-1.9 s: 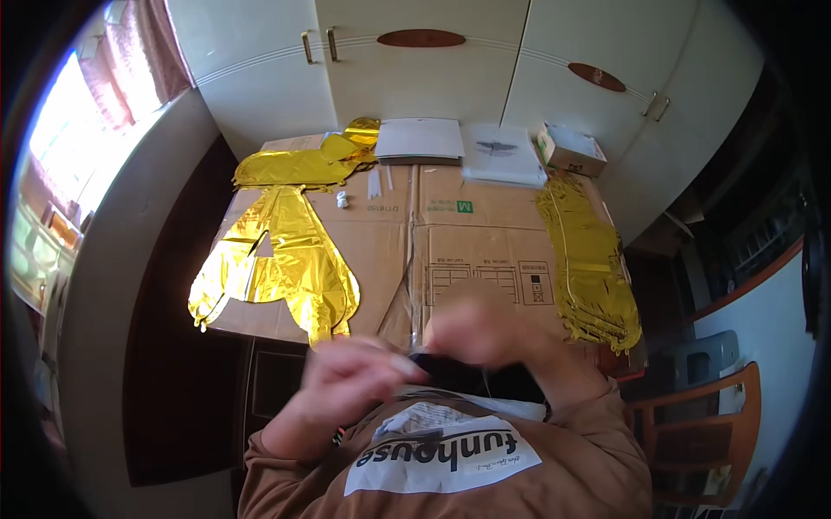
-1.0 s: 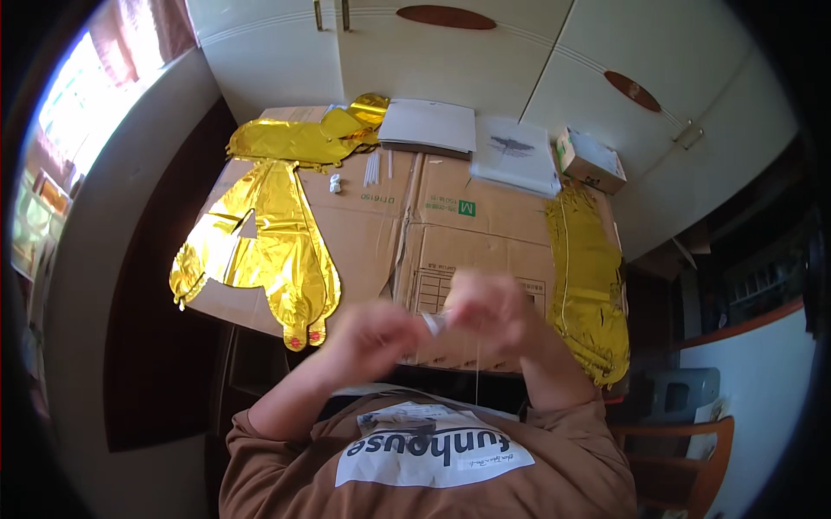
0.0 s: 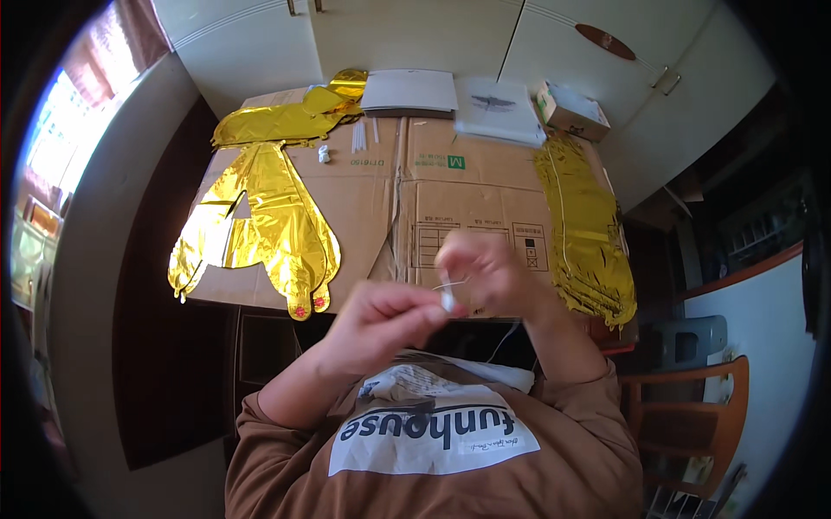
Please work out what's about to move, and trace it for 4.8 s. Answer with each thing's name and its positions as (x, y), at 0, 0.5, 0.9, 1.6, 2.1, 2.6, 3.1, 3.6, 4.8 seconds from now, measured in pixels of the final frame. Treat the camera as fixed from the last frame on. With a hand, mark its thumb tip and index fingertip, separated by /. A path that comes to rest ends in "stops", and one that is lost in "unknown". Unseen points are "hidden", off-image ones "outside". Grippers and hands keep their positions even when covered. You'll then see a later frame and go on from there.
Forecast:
white ribbon: (448, 301) (440, 300) (392, 212) (407, 239) (433, 244) (410, 208) (426, 253) (411, 241) (421, 290)
left hand: (425, 297)/(440, 293) (412, 294)/(428, 287) (403, 248)/(420, 237) (400, 237)/(417, 229) (416, 247)/(430, 238) (406, 220)/(427, 210) (402, 248)/(433, 259) (380, 245)/(422, 245) (388, 279)/(423, 294)
right hand: (446, 270)/(451, 274) (431, 265)/(441, 269) (428, 262)/(441, 265) (424, 224)/(430, 229) (425, 215)/(428, 219) (420, 223)/(426, 227) (450, 237)/(450, 227) (433, 266)/(430, 261) (430, 303)/(438, 286)

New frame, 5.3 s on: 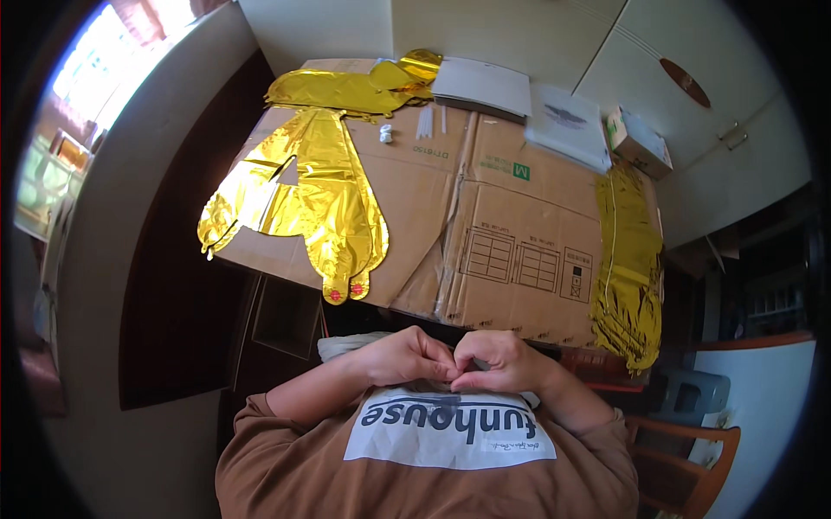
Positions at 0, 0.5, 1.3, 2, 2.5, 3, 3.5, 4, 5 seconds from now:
white ribbon: (459, 318) (441, 331) (439, 304) (440, 313) (391, 187) (395, 128) stops
left hand: (452, 376)/(456, 380) (434, 337)/(442, 344) (422, 304)/(438, 313) (434, 317)/(442, 317) (362, 236)/(377, 228) (382, 335)/(397, 329) (381, 347)/(382, 340) (393, 359)/(394, 355) (394, 346)/(396, 343)
right hand: (458, 386)/(468, 370) (455, 347)/(454, 328) (437, 324)/(447, 301) (446, 324)/(455, 309) (396, 188)/(401, 188) (411, 118)/(419, 121) (450, 362)/(453, 360) (429, 367)/(433, 362) (414, 351)/(415, 348)

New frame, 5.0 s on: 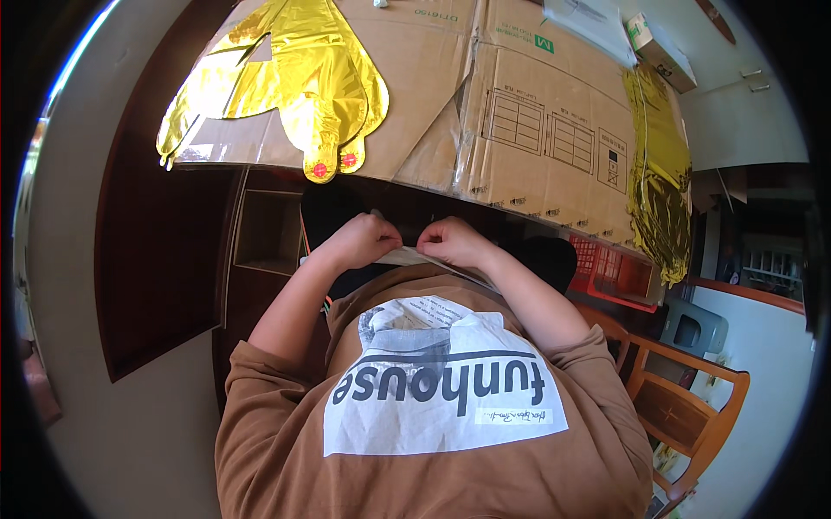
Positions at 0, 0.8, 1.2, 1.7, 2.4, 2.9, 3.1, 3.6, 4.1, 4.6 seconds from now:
white ribbon: (418, 252) (439, 238) (469, 246) (522, 206) (490, 232) (506, 170) (519, 228) (516, 186) (499, 164) (523, 128)
left hand: (397, 244)/(399, 240) (428, 225)/(425, 222) (441, 252)/(435, 255) (479, 212)/(489, 210) (478, 221)/(484, 221) (465, 146)/(481, 138) (489, 219)/(523, 215) (491, 181)/(509, 164) (483, 179)/(507, 137) (487, 201)/(537, 154)
right hand: (420, 250)/(421, 247) (451, 224)/(425, 224) (506, 233)/(508, 256) (539, 186)/(544, 176) (506, 154)/(506, 167) (529, 182)/(524, 202) (513, 167)/(514, 179) (532, 146)/(533, 153) (518, 164)/(515, 181) (549, 147)/(544, 159)

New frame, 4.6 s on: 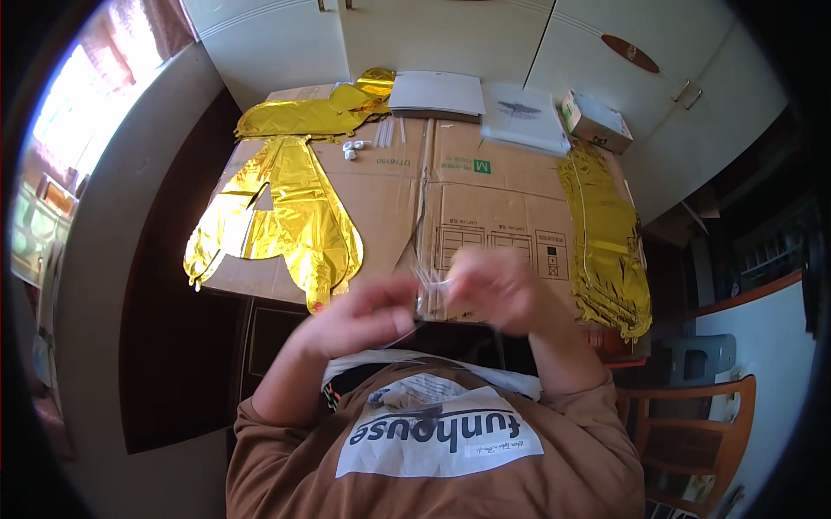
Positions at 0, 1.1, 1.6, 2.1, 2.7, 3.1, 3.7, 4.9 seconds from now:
white ribbon: (426, 285) (396, 268) (401, 248) (412, 247) (413, 221) (451, 263) (450, 268) (438, 301)
left hand: (391, 341)/(441, 296) (331, 340)/(436, 278) (353, 310)/(441, 265) (351, 284)/(446, 256) (332, 245)/(432, 233) (371, 260)/(453, 258) (397, 281)/(456, 269) (403, 279)/(441, 303)
right hand: (448, 290)/(450, 296) (448, 276)/(454, 281) (444, 287)/(453, 286) (447, 268)/(457, 270) (438, 266)/(447, 263) (448, 253)/(454, 247) (461, 279)/(471, 268) (460, 323)/(460, 306)

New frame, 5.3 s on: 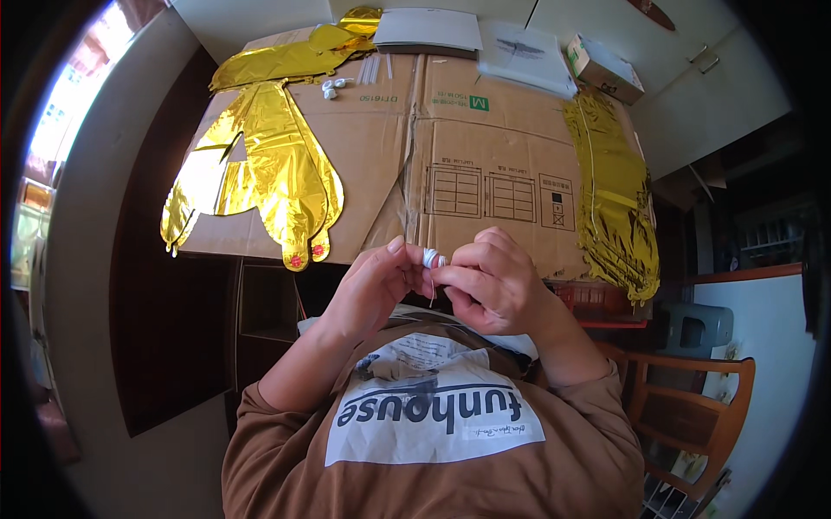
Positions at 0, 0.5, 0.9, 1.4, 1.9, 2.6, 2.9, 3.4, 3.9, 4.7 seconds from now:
white ribbon: (431, 258) (441, 274) (434, 319) (424, 369) (417, 340) (420, 351) (421, 347) (413, 336) (423, 286) (408, 314)
left hand: (391, 239)/(435, 262) (421, 266)/(443, 282) (440, 338)/(435, 327) (428, 381)/(421, 373) (413, 364)/(419, 349) (389, 353)/(425, 363) (382, 345)/(427, 358) (388, 333)/(419, 344) (352, 290)/(431, 282) (341, 292)/(411, 309)
right hand: (454, 291)/(444, 274) (453, 281)/(458, 275) (444, 329)/(445, 306) (434, 374)/(437, 356) (431, 358)/(424, 320) (428, 374)/(428, 339) (429, 370)/(429, 335) (412, 356)/(428, 330) (443, 311)/(440, 279) (505, 300)/(508, 300)

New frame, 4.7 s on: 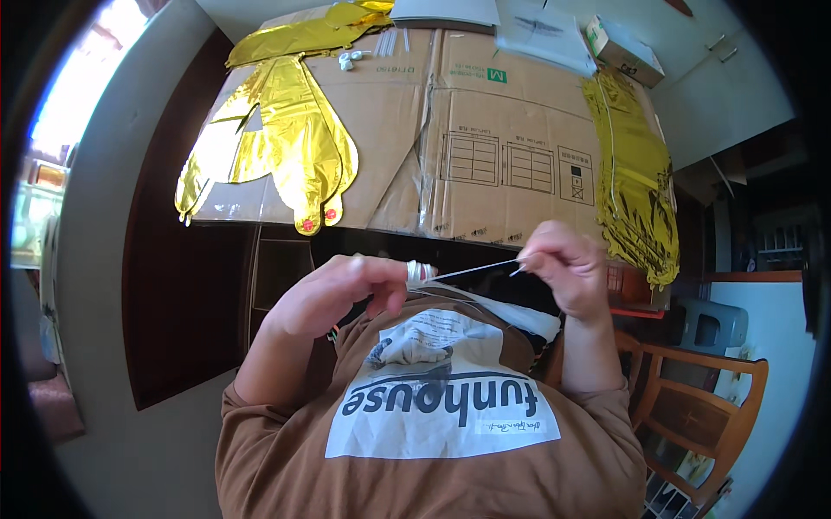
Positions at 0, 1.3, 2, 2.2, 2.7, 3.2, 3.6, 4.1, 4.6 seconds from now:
white ribbon: (418, 272) (294, 142) (213, 65) (294, 86) (345, 83) (396, 150) (488, 177) (454, 169) (395, 200)
left hand: (348, 245)/(422, 269) (289, 159)/(296, 141) (174, 91)/(221, 59) (229, 85)/(297, 78) (301, 127)/(343, 82) (261, 143)/(344, 168) (221, 150)/(250, 167) (233, 146)/(241, 148) (207, 131)/(210, 133)
right hand: (521, 264)/(524, 264) (677, 305)/(693, 278) (518, 331)/(513, 303) (568, 260)/(561, 212) (424, 147)/(405, 185) (560, 139)/(545, 158) (693, 203)/(672, 210) (692, 247)/(679, 259) (612, 284)/(616, 270)

